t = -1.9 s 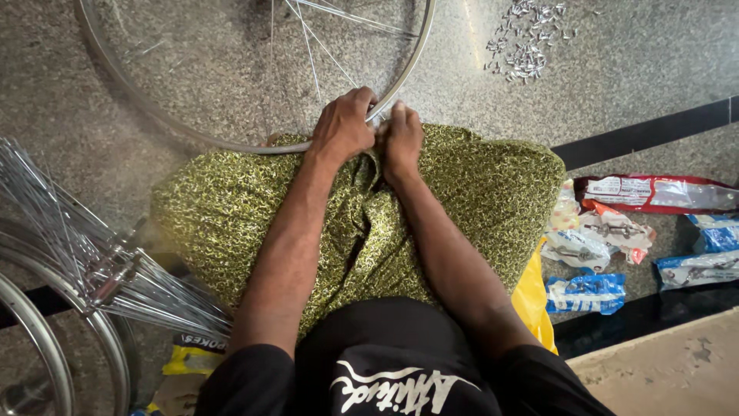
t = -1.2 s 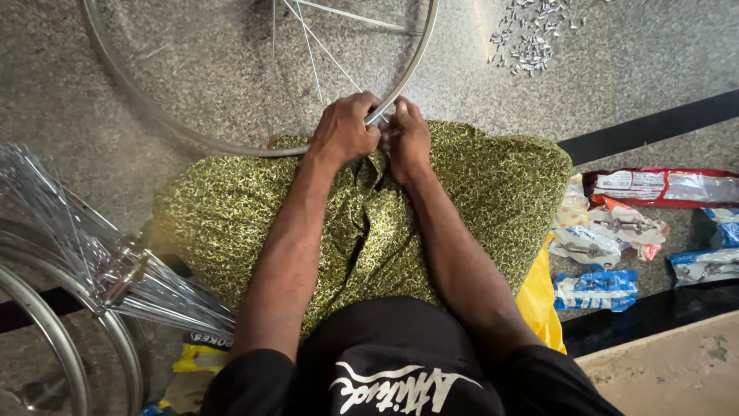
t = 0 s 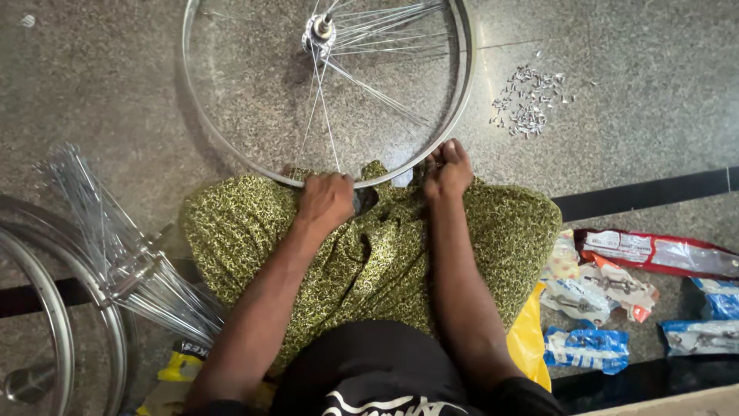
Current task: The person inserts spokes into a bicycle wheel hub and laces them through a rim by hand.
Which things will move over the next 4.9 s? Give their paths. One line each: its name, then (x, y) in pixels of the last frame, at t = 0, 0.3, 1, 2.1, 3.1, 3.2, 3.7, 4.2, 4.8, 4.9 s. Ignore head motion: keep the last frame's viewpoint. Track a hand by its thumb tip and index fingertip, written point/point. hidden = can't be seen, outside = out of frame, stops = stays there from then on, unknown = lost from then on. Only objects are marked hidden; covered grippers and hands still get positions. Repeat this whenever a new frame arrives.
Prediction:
partly laced bicycle wheel with silver rim, hub and spokes: (326, 52) (324, 46) (324, 32) (320, 34) (316, 35) (316, 35) (316, 36) (322, 36) (314, 78) (310, 81)
left hand: (348, 184)/(338, 189) (367, 139)/(355, 142) (354, 32)/(355, 33) (332, 19)/(337, 17) (342, 28)/(341, 22) (344, 29)/(341, 22) (343, 26)/(345, 22) (372, 78)/(375, 76) (384, 124)/(379, 130) (381, 124)/(378, 131)
right hand: (451, 143)/(451, 136) (447, 134)/(445, 130) (443, 129)/(441, 129) (441, 127)/(439, 126) (438, 123)/(437, 123) (438, 123)/(437, 123) (437, 124)/(436, 124) (438, 126)/(438, 121) (417, 136)/(417, 138) (416, 136)/(415, 138)

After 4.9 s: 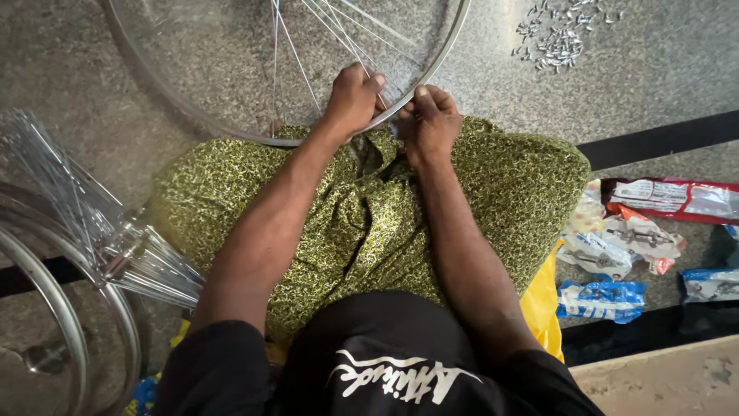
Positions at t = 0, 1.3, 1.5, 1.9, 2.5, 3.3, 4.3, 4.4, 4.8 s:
partly laced bicycle wheel with silver rim, hub and spokes: (289, 25) (287, 14) (288, 13) (286, 15) (287, 5) (283, 13) (285, 2) outside outside
left hand: (381, 76)/(378, 85) (381, 89)/(373, 92) (381, 91)/(372, 88) (376, 82)/(370, 85) (381, 82)/(369, 86) (382, 85)/(372, 87) (383, 88)/(373, 88) (382, 90)/(372, 87) (354, 77)/(353, 73)
right hand: (423, 90)/(423, 92) (409, 106)/(408, 105) (392, 120)/(391, 114) (385, 122)/(386, 116) (384, 121)/(388, 113) (393, 113)/(392, 115) (393, 109)/(385, 109) (396, 111)/(387, 112) (418, 113)/(419, 102)

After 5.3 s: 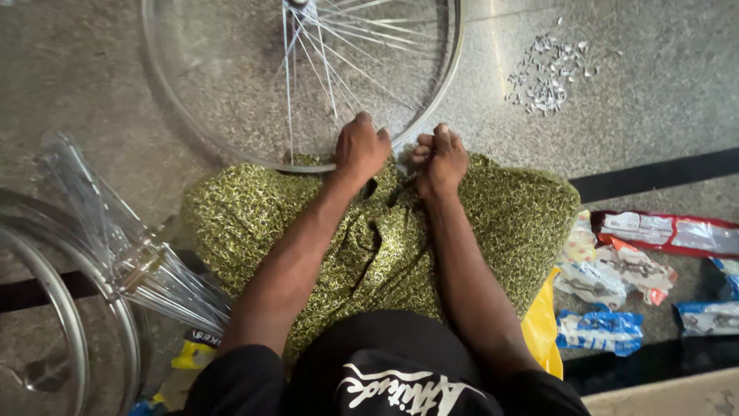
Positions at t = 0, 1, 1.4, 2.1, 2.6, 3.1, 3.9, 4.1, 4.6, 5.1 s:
partly laced bicycle wheel with silver rim, hub and spokes: (303, 35) (304, 35) (307, 31) (304, 43) (304, 43) (303, 47) (301, 61) (302, 45) (305, 27) (302, 43)
left hand: (378, 133)/(362, 116) (390, 114)/(363, 106) (399, 115)/(392, 117) (392, 118)/(388, 115) (394, 132)/(389, 129) (397, 134)/(393, 137) (388, 117)/(384, 118) stops
right hand: (443, 128)/(436, 130) (425, 129)/(425, 128) (424, 130)/(425, 131) (423, 129)/(423, 132) (423, 128)/(424, 130) (422, 131)/(421, 131) (401, 139)/(402, 134) (410, 132)/(400, 136) (407, 139)/(406, 130) (420, 131)/(400, 125)

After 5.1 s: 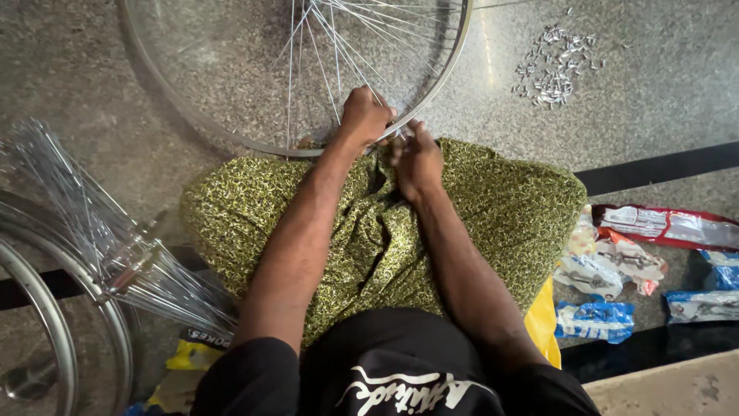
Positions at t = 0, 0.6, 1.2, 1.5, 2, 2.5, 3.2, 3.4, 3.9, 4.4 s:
partly laced bicycle wheel with silver rim, hub and spokes: (300, 28) (302, 31) (298, 11) outside outside outside outside outside outside outside
left hand: (394, 109)/(386, 107) (395, 111)/(388, 108) (371, 113)/(371, 120) (354, 116)/(330, 96) (362, 47)/(361, 60) (355, 53)/(352, 48) (356, 58)/(355, 56) (355, 56)/(356, 54) (368, 53)/(367, 57) (388, 111)/(391, 123)
right hand: (424, 124)/(401, 118) (417, 126)/(408, 122) (426, 126)/(420, 125) (389, 102)/(399, 90) (396, 91)/(401, 97) (385, 27)/(398, 4) outside outside (391, 55)/(398, 56) (450, 116)/(448, 112)

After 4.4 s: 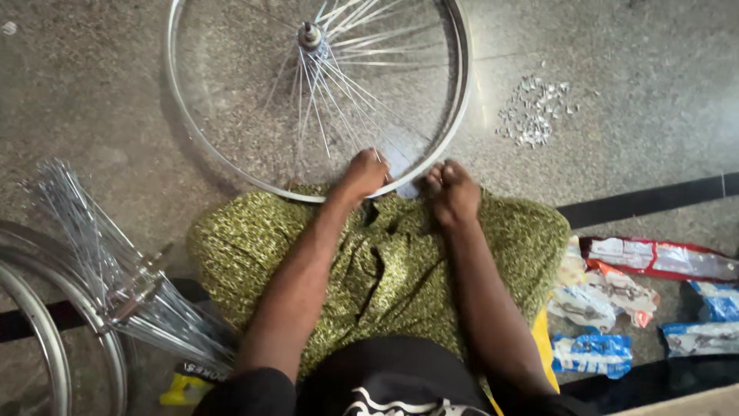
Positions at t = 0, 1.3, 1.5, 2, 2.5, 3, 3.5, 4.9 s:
partly laced bicycle wheel with silver rim, hub and spokes: (316, 55) (304, 91) stops
left hand: (387, 161)/(389, 171) (390, 157)/(386, 157) (392, 152)/(384, 151) (391, 154)/(383, 152) (392, 155)/(383, 153) (390, 157)/(378, 155) (386, 155)/(375, 156) (379, 161)/(385, 148)
right hand: (445, 164)/(443, 161) (406, 181)/(405, 173) (398, 180)/(397, 173) (402, 167)/(389, 172) (410, 169)/(393, 165) (401, 175)/(393, 166) (395, 170)/(390, 170) (423, 159)/(420, 160)

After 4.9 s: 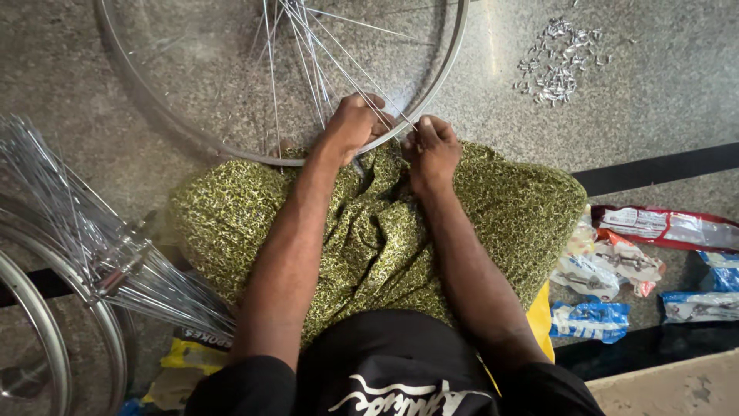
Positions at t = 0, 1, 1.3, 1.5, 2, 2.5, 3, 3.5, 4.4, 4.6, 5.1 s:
partly laced bicycle wheel with silver rim, hub and spokes: (286, 30) (291, 36) (282, 37) (286, 39) (284, 40) (288, 42) (290, 42) (284, 40) (289, 43) (286, 44) (284, 52)
left hand: (377, 119)/(383, 103) (389, 101)/(387, 100) (377, 90)/(373, 89) (385, 86)/(378, 84) (376, 88)/(373, 88) (374, 89)/(376, 92) (376, 115)/(377, 105) (378, 108)/(385, 94) (382, 110)/(381, 106) (385, 97)/(372, 92) (389, 98)/(375, 97)
right hand: (425, 117)/(422, 118) (430, 103)/(435, 107) (421, 104)/(425, 107) (421, 102)/(424, 106) (430, 96)/(433, 102) (401, 119)/(405, 120) (436, 95)/(435, 97) (426, 103)/(425, 109) (425, 112)/(422, 117) (400, 132)/(397, 127) (399, 132)/(399, 128)

